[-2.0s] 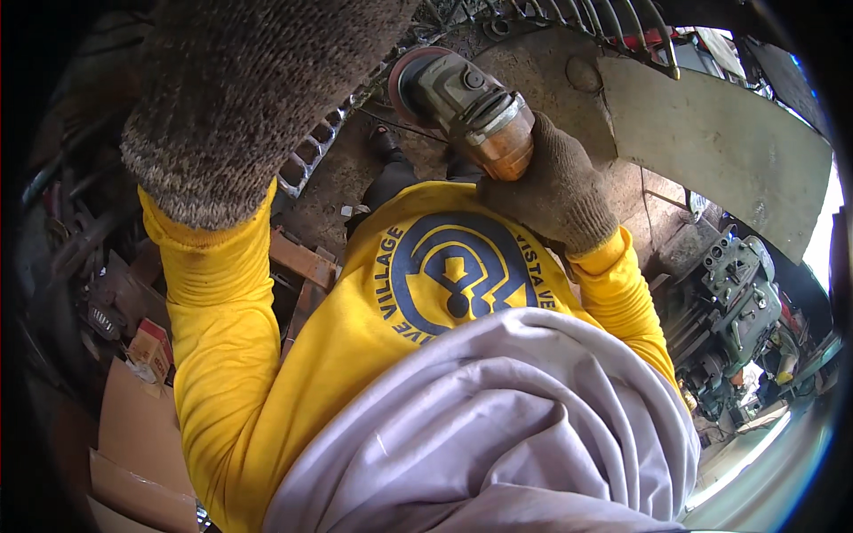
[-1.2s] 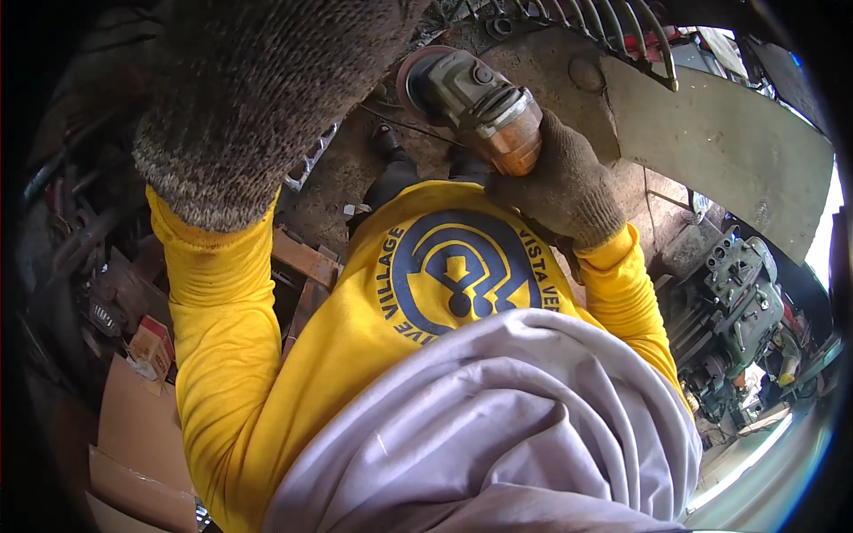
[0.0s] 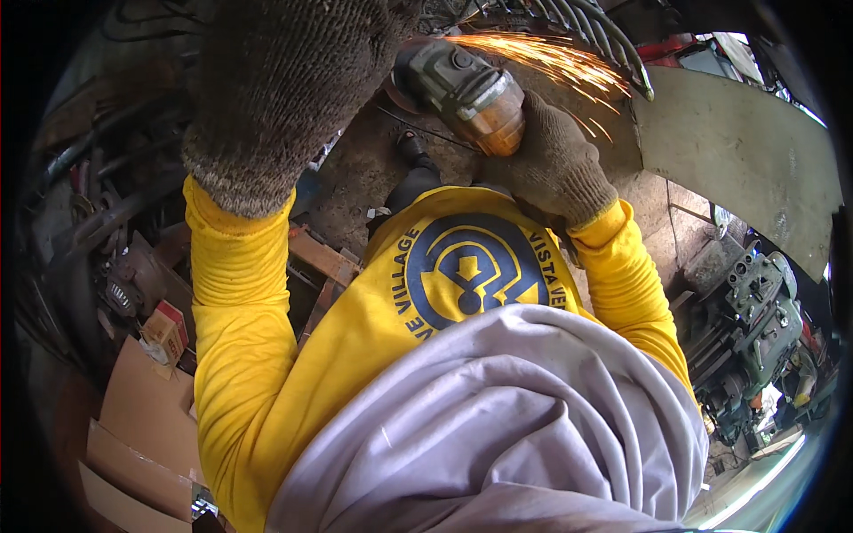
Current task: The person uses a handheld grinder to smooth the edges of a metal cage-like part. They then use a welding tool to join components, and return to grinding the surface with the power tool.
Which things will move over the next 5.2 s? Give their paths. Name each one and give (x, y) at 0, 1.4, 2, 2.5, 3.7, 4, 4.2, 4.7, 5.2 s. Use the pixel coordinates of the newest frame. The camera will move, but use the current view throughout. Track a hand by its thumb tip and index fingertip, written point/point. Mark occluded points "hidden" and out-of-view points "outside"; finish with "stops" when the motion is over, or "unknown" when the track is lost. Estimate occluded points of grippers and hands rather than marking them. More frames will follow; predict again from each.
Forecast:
orange and grey angle grinder: (464, 93) (475, 118) (471, 113) (458, 81) (453, 105) (457, 107) (453, 90) (454, 95) (455, 85)
curved metal wire cage: (500, 19) (353, 59) (279, 52) (269, 47) (258, 54) (254, 57) (253, 53) (269, 48) (257, 52)
left hand: outside outside (217, 70)/(205, 68) (217, 81)/(212, 75) (218, 77)/(216, 73) (216, 83)/(210, 78) (216, 81)/(219, 73) (225, 80)/(225, 74) (219, 85)/(218, 80)
right hand: (479, 162)/(502, 112) (495, 190)/(502, 126) (490, 188)/(493, 123) (483, 163)/(480, 103) (491, 173)/(467, 112) (490, 178)/(472, 107) (486, 171)/(475, 98) (497, 166)/(488, 92) (490, 167)/(472, 98)

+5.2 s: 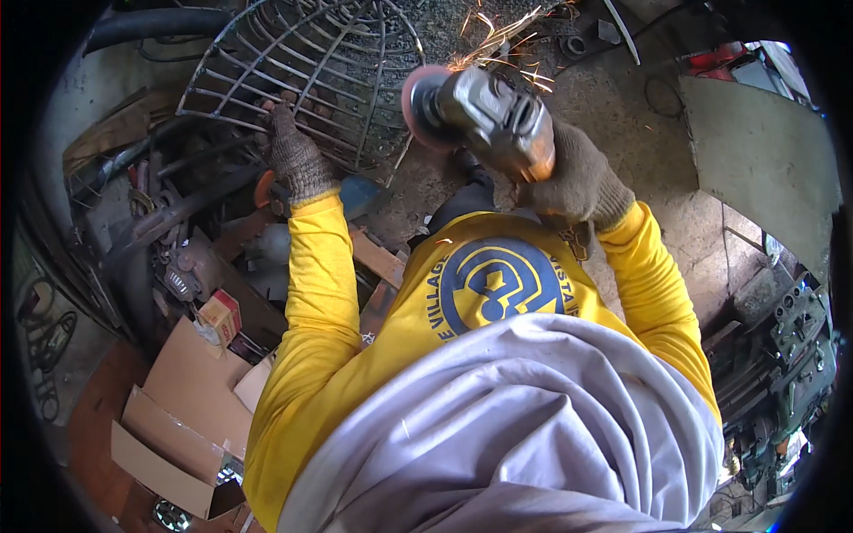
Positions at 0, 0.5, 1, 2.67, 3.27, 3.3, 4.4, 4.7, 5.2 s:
orange and grey angle grinder: (490, 117) (485, 147) (475, 112) (517, 83) (506, 69) (504, 66) (526, 156) (534, 134) (545, 108)
curved metal wire cage: (309, 75) (301, 81) (296, 83) (334, 76) (326, 77) (324, 78) (360, 98) (363, 98) (368, 114)
left hand: (275, 106)/(274, 99) (264, 109)/(282, 98) (266, 109)/(280, 101) (298, 105)/(296, 95) (291, 101)/(297, 91) (289, 102)/(295, 92) (237, 99)/(212, 86) (238, 94)/(228, 85) (234, 109)/(227, 87)
right hand: (521, 200)/(509, 129) (526, 214)/(500, 147) (510, 185)/(498, 113) (542, 176)/(537, 99) (534, 170)/(511, 94) (532, 161)/(509, 87) (550, 240)/(555, 161) (554, 220)/(565, 144) (565, 185)/(580, 118)

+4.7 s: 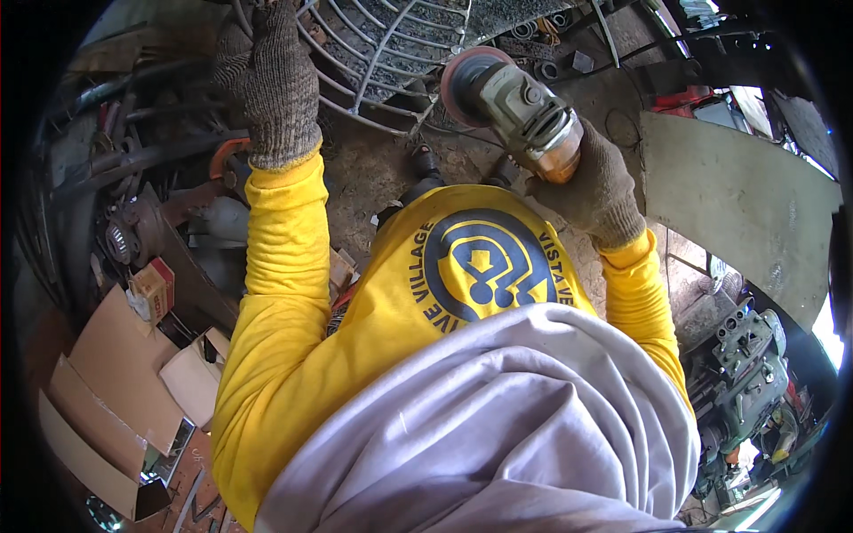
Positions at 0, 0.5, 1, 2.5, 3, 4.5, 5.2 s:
orange and grey angle grinder: (520, 112) (531, 95) (500, 115) (608, 118) (607, 115) (588, 115) (520, 101)
curved metal wire cage: (373, 53) (378, 65) (371, 64) (370, 46) (335, 23) (319, 22) (307, 24)
left hand: (266, 15)/(255, 8) (261, 23)/(259, 5) (218, 28)/outside (301, 14)/outside outside outside (249, 46)/(223, 9)
right hand: (529, 190)/(545, 125) (540, 163)/(559, 109) (517, 187)/(540, 121) (587, 170)/(603, 134) (589, 169)/(601, 131) (582, 177)/(586, 139) (521, 177)/(539, 126)

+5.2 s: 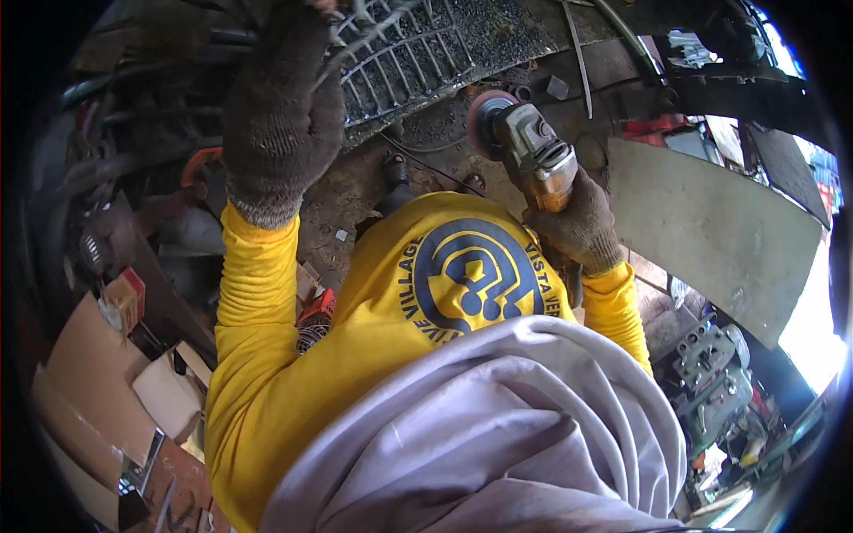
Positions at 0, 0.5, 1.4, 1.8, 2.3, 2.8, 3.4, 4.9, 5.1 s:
orange and grey angle grinder: (533, 147) (545, 153) (576, 157) (584, 159) stops
curved metal wire cage: (386, 56) (430, 23) (588, 137) (629, 117) (673, 97) (677, 105) stops
left hand: (320, 61)/(305, 13) (427, 46)/outside (636, 90)/(697, 39) (639, 104)/(694, 40) (630, 108)/(686, 33) (646, 114)/(682, 25) (642, 119)/(687, 27) (634, 112)/(680, 22) (627, 123)/(706, 58)
right hand: (528, 215)/(544, 169) (536, 218)/(559, 176) (569, 212)/(584, 172) (569, 204)/(588, 160) (574, 198)/(594, 153) stops

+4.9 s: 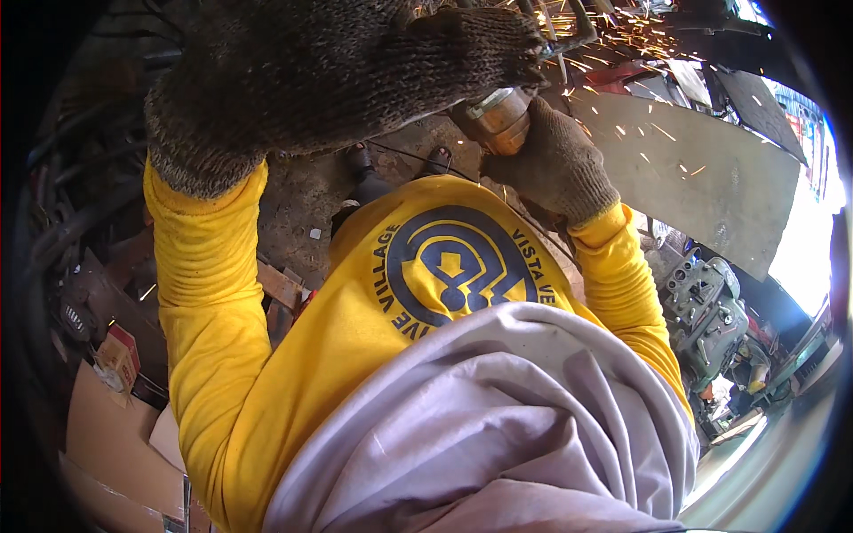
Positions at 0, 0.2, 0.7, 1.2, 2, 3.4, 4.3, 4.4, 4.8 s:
curved metal wire cage: (553, 27) (553, 28) (554, 29) (550, 31) (553, 30) (555, 44) (555, 44) (563, 42) (556, 43)
left hand: (485, 53)/outside (485, 70)/outside (499, 59)/outside (505, 66)/outside (488, 59)/outside (495, 40)/outside (502, 76)/outside (498, 64)/outside (478, 68)/outside

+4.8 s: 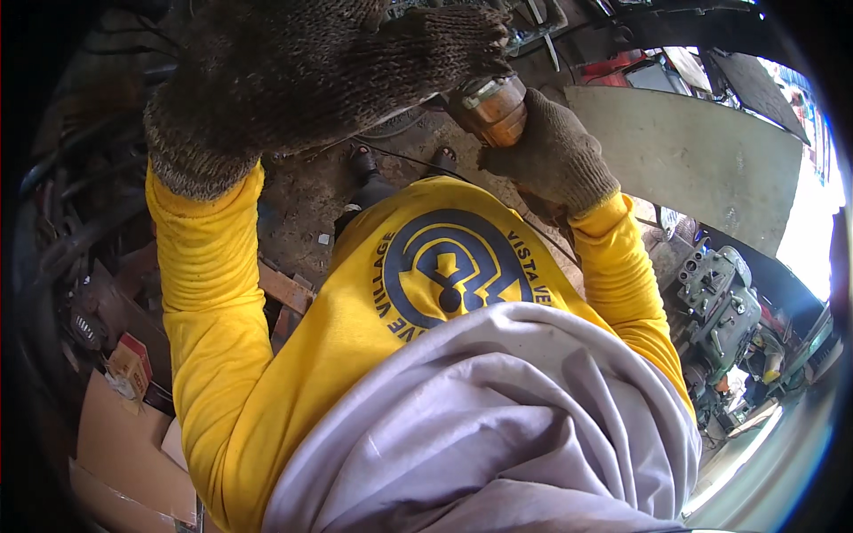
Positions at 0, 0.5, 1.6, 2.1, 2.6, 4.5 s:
orange and grey angle grinder: (490, 104) (494, 107) (491, 106) (494, 105) (487, 105) (430, 114)
curved metal wire cage: (528, 21) (525, 18) (534, 26) (538, 29) (322, 56) (264, 42)
right hand: (488, 163)/(505, 105) (483, 157)/(496, 96) (487, 157)/(502, 98) (487, 161)/(503, 103) (499, 173)/(515, 124) (433, 182)/(458, 121)

